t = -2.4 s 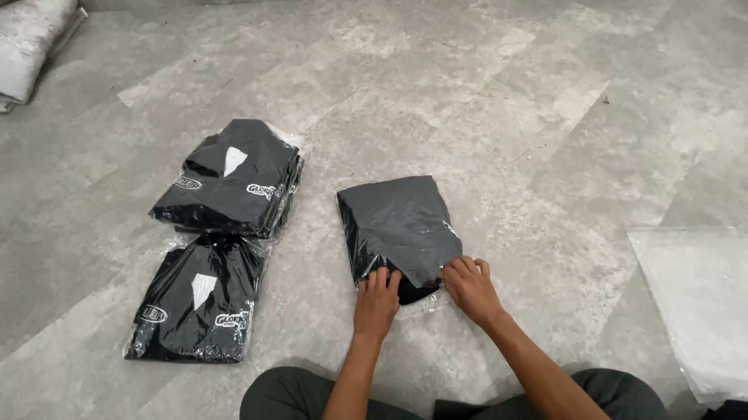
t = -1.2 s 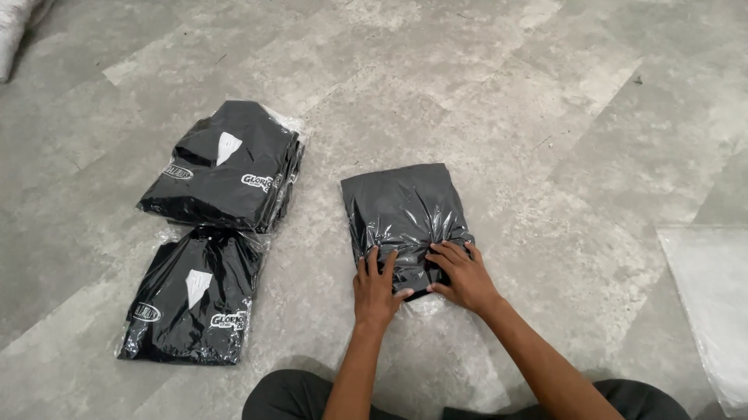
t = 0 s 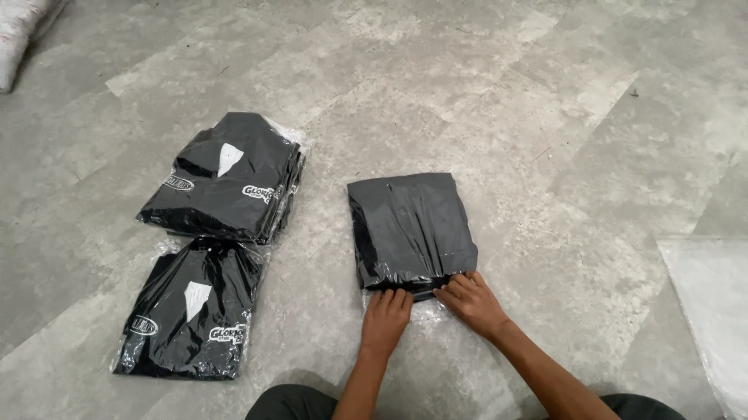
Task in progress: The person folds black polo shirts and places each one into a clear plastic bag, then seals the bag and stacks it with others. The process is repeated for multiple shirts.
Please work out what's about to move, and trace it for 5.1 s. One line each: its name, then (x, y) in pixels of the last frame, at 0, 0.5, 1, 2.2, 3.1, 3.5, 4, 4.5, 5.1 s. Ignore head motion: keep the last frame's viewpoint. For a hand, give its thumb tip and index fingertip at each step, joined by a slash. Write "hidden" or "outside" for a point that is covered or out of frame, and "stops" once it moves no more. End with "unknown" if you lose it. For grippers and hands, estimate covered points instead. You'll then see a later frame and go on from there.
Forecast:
left hand: (396, 300)/(405, 299) (402, 319)/(410, 311) (402, 316)/(405, 314) (402, 282)/(388, 271) (370, 290)/(365, 292) (364, 288)/(349, 291) (412, 271)/(411, 252) (437, 276)/(439, 246) (438, 277)/(439, 246)
right hand: (443, 292)/(436, 289) (440, 320)/(435, 292) (449, 316)/(446, 303) (448, 278)/(456, 273) (443, 279)/(451, 275) (442, 279)/(451, 275) (441, 278)/(450, 273) (462, 269)/(460, 264) (469, 263)/(481, 260)

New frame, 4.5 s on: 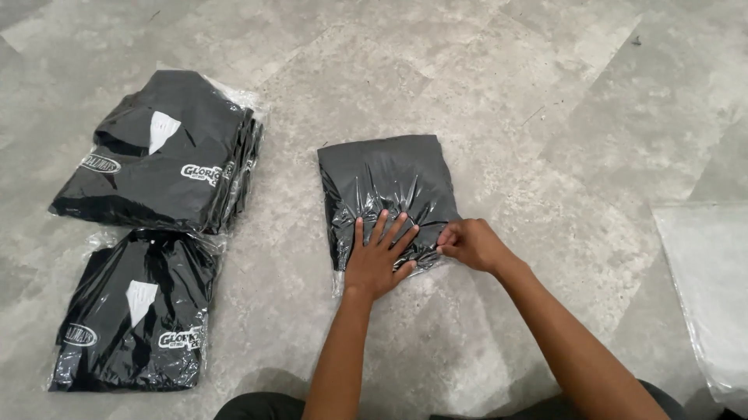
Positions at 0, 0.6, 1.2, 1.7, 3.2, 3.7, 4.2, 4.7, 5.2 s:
black shirt in plastic bag: (388, 204) (388, 203) (389, 204) (385, 211) (442, 296) (444, 301) (443, 301) (440, 308) (394, 302)
left hand: (415, 262)/(417, 227) (417, 264)/(417, 228) (416, 262)/(417, 228) (443, 295)/(437, 267) (356, 265)/(366, 237) (437, 294)/(429, 259) (435, 295)/(428, 261) (399, 289)/(382, 263) (337, 277)/(323, 271)
right hand: (443, 254)/(441, 248) (451, 245)/(464, 241) (456, 235)/(465, 228) (391, 156)/(388, 134) (448, 361)/(445, 345) (438, 296)/(449, 258) (438, 298)/(446, 261) (480, 289)/(508, 262) (440, 275)/(447, 267)

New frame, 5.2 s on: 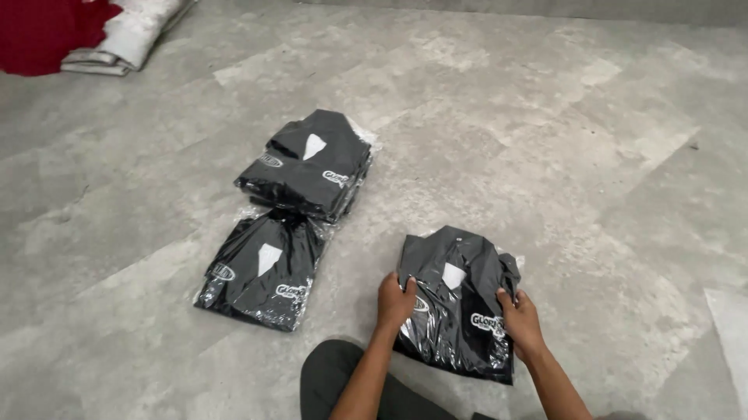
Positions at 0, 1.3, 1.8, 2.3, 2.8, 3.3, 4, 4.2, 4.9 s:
black shirt in plastic bag: (457, 303) (251, 263) (242, 264) (253, 267) (273, 256) stops
left hand: (411, 277)/(397, 273) (219, 243)/(207, 234) (255, 243)/(254, 218) (264, 248)/(264, 226) (382, 263)/(370, 241) outside/(700, 409) outside outside outside
right hand: (499, 288)/(504, 289) (297, 250)/(323, 229) (260, 268)/(273, 235) (272, 272)/(283, 244) (448, 303)/(447, 273) (690, 411)/(687, 388) outside outside outside

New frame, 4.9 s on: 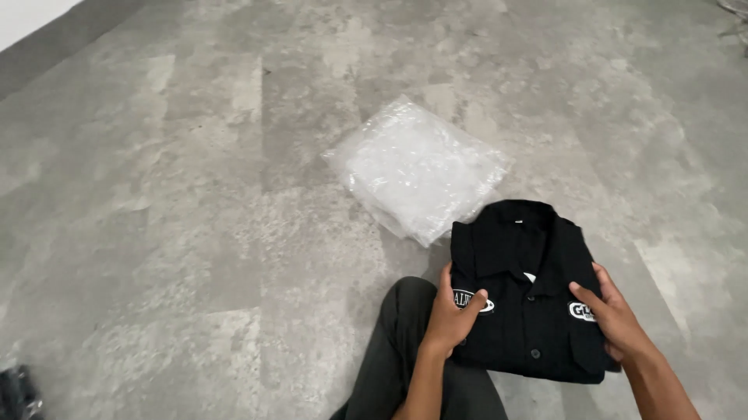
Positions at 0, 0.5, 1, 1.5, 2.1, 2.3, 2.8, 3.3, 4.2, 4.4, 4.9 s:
folded black collared shirt: (528, 294) (262, 315) (214, 339) (222, 334) (232, 335) stops
clear plastic bag: (417, 169) (417, 169) (417, 169) (417, 169) (417, 169) (425, 170) (346, 216) (250, 310) (253, 328) stops
left hand: (481, 290)/(453, 260) (232, 345)/(211, 330) (215, 346)/(185, 336) (231, 338)/(197, 330) (333, 305)/(328, 284) (376, 262)/(374, 246) (360, 278)/(339, 262) (225, 385)/(226, 369) (185, 415)/(188, 409) (182, 417)/(187, 412) outside
right hand: (571, 280)/(575, 262) (298, 275)/(293, 258) (228, 328)/(224, 294) (231, 331)/(226, 298) (336, 241)/(331, 223) (391, 232)/(380, 200) (294, 264)/(298, 243) (271, 328)/(265, 307) (237, 379)/(222, 366) (224, 387)/(206, 365) (230, 380)/(213, 358)

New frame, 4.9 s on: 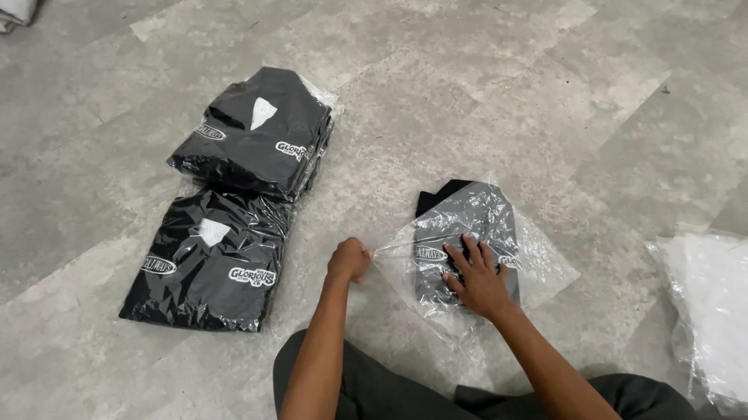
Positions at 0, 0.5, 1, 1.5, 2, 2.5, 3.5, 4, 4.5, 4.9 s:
clear plastic bag: (477, 259) (474, 260) (483, 266) (479, 259) (476, 264) (475, 264) (472, 251) (474, 255) (474, 259) (473, 280)
left hand: (369, 256)/(368, 257) (410, 285)/(401, 298) (432, 313)/(421, 318) (449, 344)/(407, 314) (439, 342)/(413, 321) (436, 338)/(412, 326) (445, 345)/(424, 328) (448, 344)/(429, 328) (443, 342)/(423, 328) (427, 329)/(409, 323)
right hand: (445, 275)/(445, 248) (447, 275)/(446, 248) (446, 275)/(447, 249) (457, 302)/(460, 268) (457, 310)/(455, 281) (466, 315)/(457, 283) (462, 361)/(455, 353) (455, 354)/(453, 354) (473, 361)/(470, 355) (476, 317)/(472, 314)

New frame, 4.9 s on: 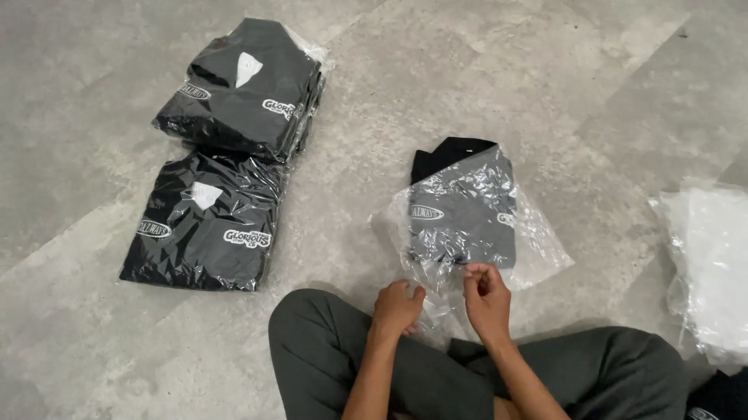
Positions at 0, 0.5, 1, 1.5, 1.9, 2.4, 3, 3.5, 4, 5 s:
clear plastic bag: (470, 239) (469, 232) (471, 224) (468, 223) (468, 226) (468, 228) (467, 226) (466, 229) (481, 218) (443, 233)
left hand: (422, 287)/(405, 282) (378, 252)/(355, 244) (371, 198)/(377, 205) (374, 204)/(379, 217) (377, 209)/(379, 220) (365, 220)/(364, 227) (375, 223)/(379, 230) (367, 224)/(366, 228) (380, 211)/(388, 216) (365, 196)/(375, 204)
right hand: (470, 275)/(466, 272) (436, 243)/(438, 218) (438, 246)/(435, 220) (440, 247)/(435, 222) (441, 247)/(435, 222) (448, 250)/(439, 226) (448, 251)/(440, 227) (448, 251)/(440, 228) (418, 263)/(437, 225) (496, 223)/(482, 191)

